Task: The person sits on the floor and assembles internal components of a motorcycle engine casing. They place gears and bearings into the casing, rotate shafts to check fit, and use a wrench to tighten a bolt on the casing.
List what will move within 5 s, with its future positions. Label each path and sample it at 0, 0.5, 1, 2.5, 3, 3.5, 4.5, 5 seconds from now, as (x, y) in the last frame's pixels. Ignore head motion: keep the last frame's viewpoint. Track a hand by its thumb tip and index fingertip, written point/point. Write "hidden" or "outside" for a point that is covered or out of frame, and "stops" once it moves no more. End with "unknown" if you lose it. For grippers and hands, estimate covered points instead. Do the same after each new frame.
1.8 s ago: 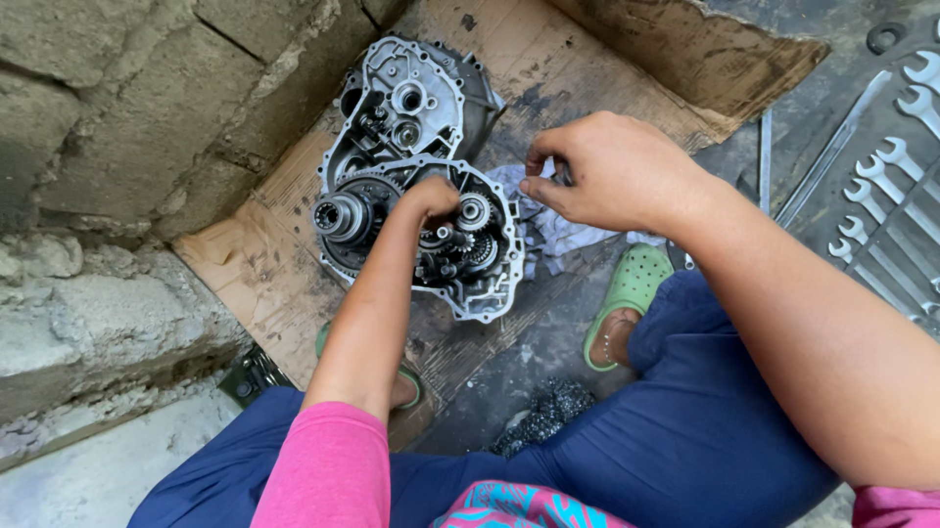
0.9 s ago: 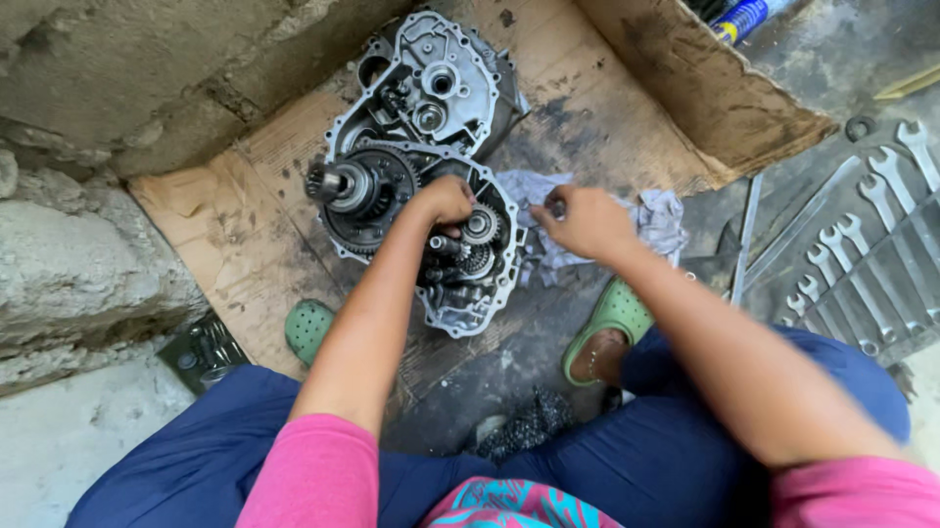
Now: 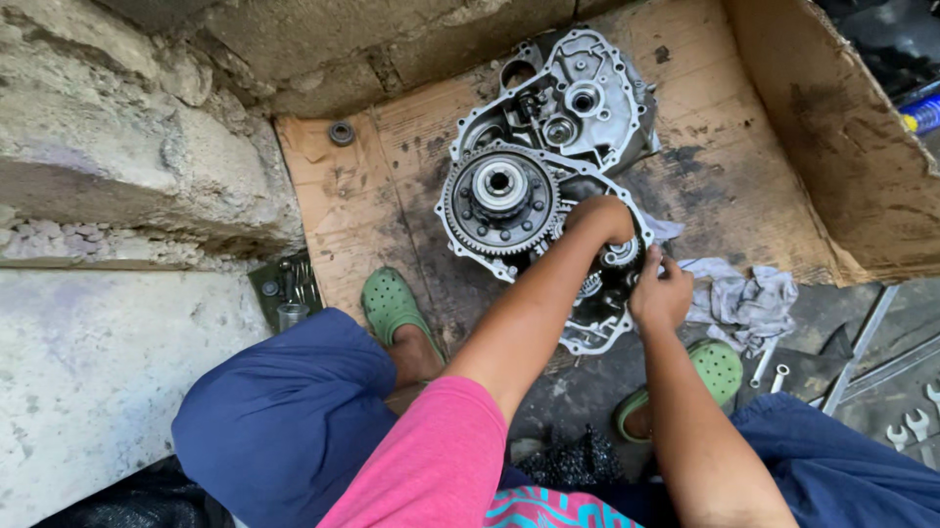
open engine casing half with gears: (546, 242) (517, 248) (513, 244) (502, 239) stops
small steel gear with hub: (620, 246) (591, 255) (582, 251) hidden (577, 251) stops
thick steel bearing: (661, 270) (637, 280) (627, 271) (614, 273) stops
left hand: (616, 237)/(609, 239) (593, 245)/(610, 239) (577, 246)/(592, 228) (591, 266)/(557, 229) (552, 283)/(538, 260) (536, 271)/(524, 267) (529, 273)/(512, 271) (525, 267)/(520, 262)
right hand: (649, 240)/(658, 255) (631, 250)/(638, 260) (621, 248)/(625, 259) (609, 252)/(612, 262) stops

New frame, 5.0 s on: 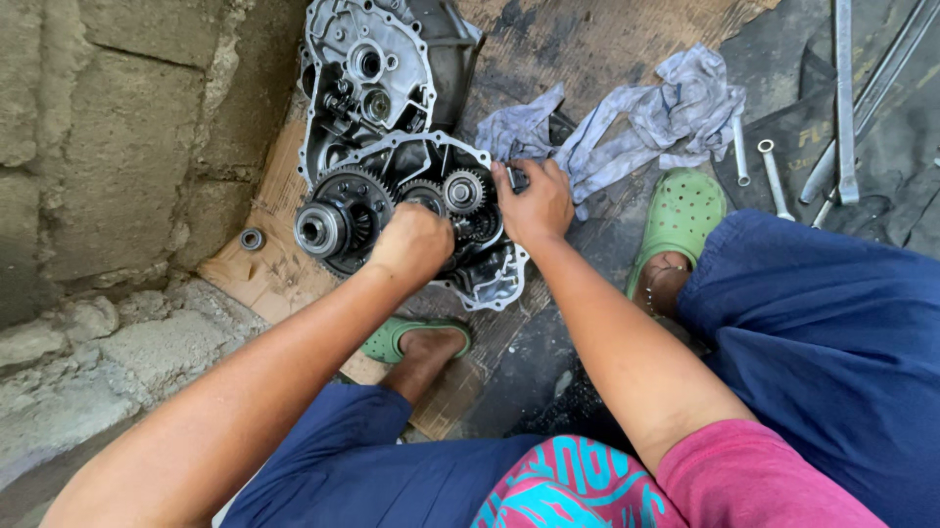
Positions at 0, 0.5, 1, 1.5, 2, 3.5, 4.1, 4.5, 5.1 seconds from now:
open engine casing half with gears: (414, 219) (415, 219) (413, 219) (425, 221) (437, 214) (448, 187) (410, 209) stops
small steel gear with hub: (464, 191) (473, 189) (398, 239) (279, 318) (167, 334) (165, 378) (254, 331) (324, 335) (202, 342)
thick steel bearing: (517, 177) (518, 177) (516, 175) (535, 169) (550, 158) hidden (560, 131) (522, 208) (523, 212)
left hand: (434, 239)/(429, 237) (464, 206)/(449, 163) (465, 205)/(432, 177) (314, 333)/(289, 294) (210, 337)/(184, 309) (208, 380)/(181, 347) (278, 347)/(263, 307) (321, 335)/(342, 296) (156, 328)/(214, 307)
right hand: (494, 167)/(512, 169) (494, 167)/(510, 168) (494, 165)/(511, 167) (510, 158)/(527, 161) (508, 163)/(548, 136) (530, 206)/(559, 186) (523, 156)/(551, 131) (487, 161)/(463, 172) (492, 210)/(477, 176)

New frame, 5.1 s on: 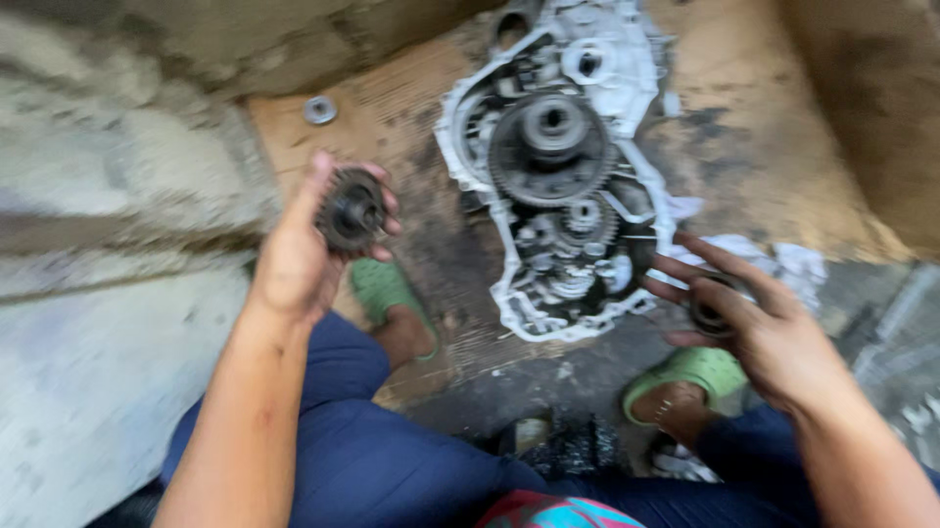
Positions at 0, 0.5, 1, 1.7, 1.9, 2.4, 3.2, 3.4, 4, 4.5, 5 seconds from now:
small steel gear with hub: (352, 211) hidden hidden (456, 307) (507, 367) (546, 339) (546, 347) (556, 345) (443, 328) (416, 343) (424, 347)
thick steel bearing: (718, 304) (731, 307) (768, 303) (629, 318) (642, 352) (685, 355) (681, 372) (693, 376) hidden hidden hidden
steel ball bearing: (319, 110) (319, 110) (339, 127) (498, 290) (570, 354) (624, 357) (623, 362) (635, 368) (652, 214) (615, 198) (610, 190)
left hand: (316, 163)/(375, 180) (334, 153)/(309, 138) (360, 137)/(319, 121) (469, 262)/(482, 294) (534, 319)/(556, 335) (592, 362)/(588, 343) (595, 362)/(590, 349) (611, 353)/(598, 350) (460, 277)/(476, 281) (436, 298)/(454, 297) (444, 295)/(463, 301)
right hand: (701, 285)/(682, 240) (720, 293)/(700, 270) (751, 294)/(736, 275) (578, 319)/(579, 289) (591, 351)/(576, 330) (650, 347)/(630, 310) (635, 368)/(625, 351) (648, 371)/(633, 353) (667, 214)/(664, 222) (628, 197)/(623, 202) (620, 185)/(618, 175)

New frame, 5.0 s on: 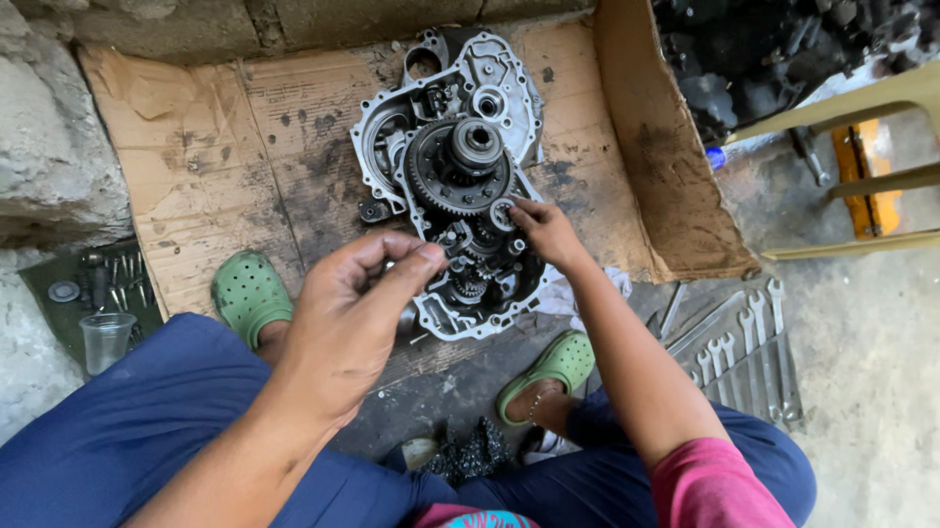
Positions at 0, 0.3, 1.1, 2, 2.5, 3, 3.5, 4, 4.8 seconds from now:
small steel gear with hub: (402, 314) (405, 309) (412, 298) (414, 296) (415, 295) (420, 296) (416, 292) (418, 292) (427, 280)
steel ball bearing: (504, 214) (506, 204) (503, 207) (503, 210) (498, 212) (494, 213) (490, 217) (490, 218) (530, 194)
left hand: (434, 258)/(445, 268) (449, 250)/(463, 265) (440, 234)/(452, 249) (449, 236)/(462, 247) (445, 237)/(454, 249) (451, 236)/(463, 246) (446, 231)/(459, 243) (447, 236)/(455, 246) (457, 230)/(460, 237)
right hand: (512, 210)/(507, 204) (511, 202)/(509, 192) (506, 200)/(504, 188) (507, 222)/(515, 208) (498, 236)/(503, 220) (489, 239)/(498, 194) (484, 243)/(500, 198) (478, 242)/(502, 205) (511, 217)/(539, 178)

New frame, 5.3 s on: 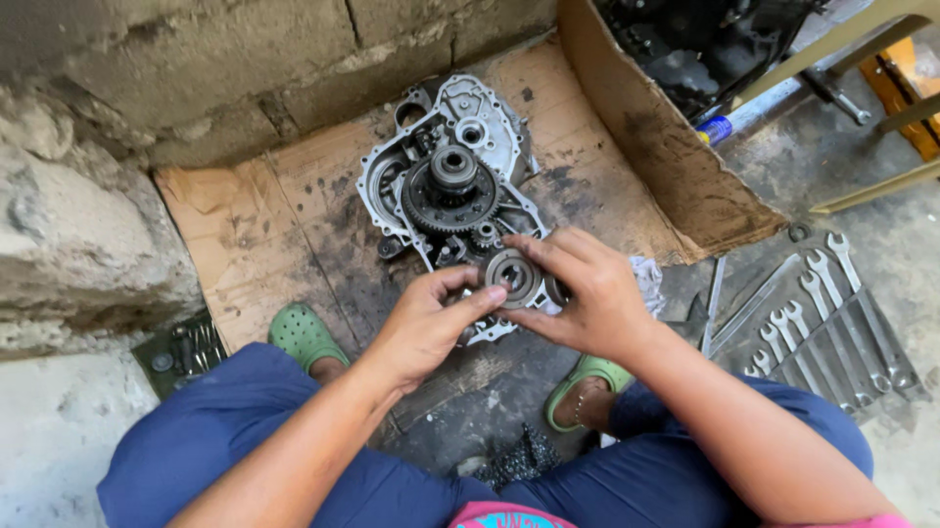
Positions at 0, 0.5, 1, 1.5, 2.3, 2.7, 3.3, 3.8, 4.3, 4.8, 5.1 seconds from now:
small steel gear with hub: (431, 304) (460, 321) (483, 341) (479, 341) (471, 342) (440, 305) (393, 306) (402, 300) stops
steel ball bearing: (511, 276) (515, 303) (533, 324) (529, 324) (527, 329) (540, 243) (500, 235) (493, 235) stops
left hand: (499, 292)/(509, 290) (502, 322)/(509, 317) (524, 341)/(523, 327) (520, 343)/(512, 319) (512, 340)/(513, 328) (483, 295)/(480, 275) (436, 291)/(436, 269) (446, 287)/(445, 268) stops
right hand: (507, 312)/(511, 238) (534, 340)/(535, 310) (546, 334)/(557, 318) (538, 343)/(544, 318) (552, 341)/(541, 322) (557, 251)/(546, 252) (511, 233)/(511, 241) (502, 233)/(497, 222) stops

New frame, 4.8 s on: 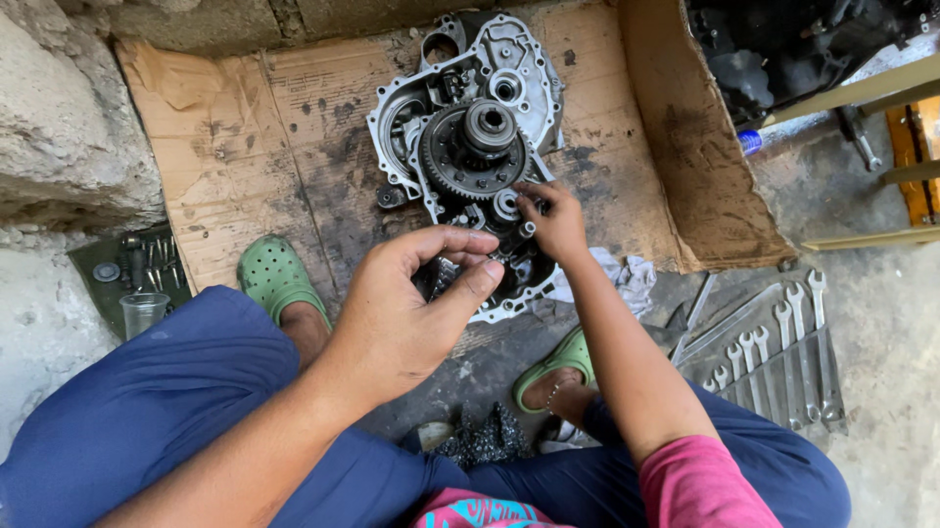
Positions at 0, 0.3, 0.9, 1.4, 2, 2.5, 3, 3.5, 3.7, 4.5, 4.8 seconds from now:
small steel gear with hub: (436, 276) (440, 276) (419, 290) (467, 263) (441, 289) (293, 276) (315, 274) (313, 274) (331, 250) (369, 248) (364, 217)
thin metal washer: hidden hidden hidden hidden (491, 225) (330, 203) (352, 209) (352, 201) (379, 182) (418, 188) (428, 189)
left hand: (492, 274)/(491, 251) (495, 274)/(493, 251) (442, 229)/(469, 233) (490, 226)/(502, 218) (477, 245)/(483, 236) (324, 243)/(337, 228) (348, 246)/(362, 235) (348, 234)/(357, 226) (374, 209)/(375, 199) (414, 214)/(411, 204) (430, 215)/(416, 207)
right hand: (518, 201)/(517, 186) (516, 205)/(516, 190) (520, 192)/(528, 191) (589, 174)/(583, 181) (543, 204)/(548, 191) (506, 230)/(515, 190) (504, 231)/(516, 191) (508, 229)/(515, 191) (496, 223)/(519, 191) (539, 245)/(548, 246) (542, 254)/(539, 252)

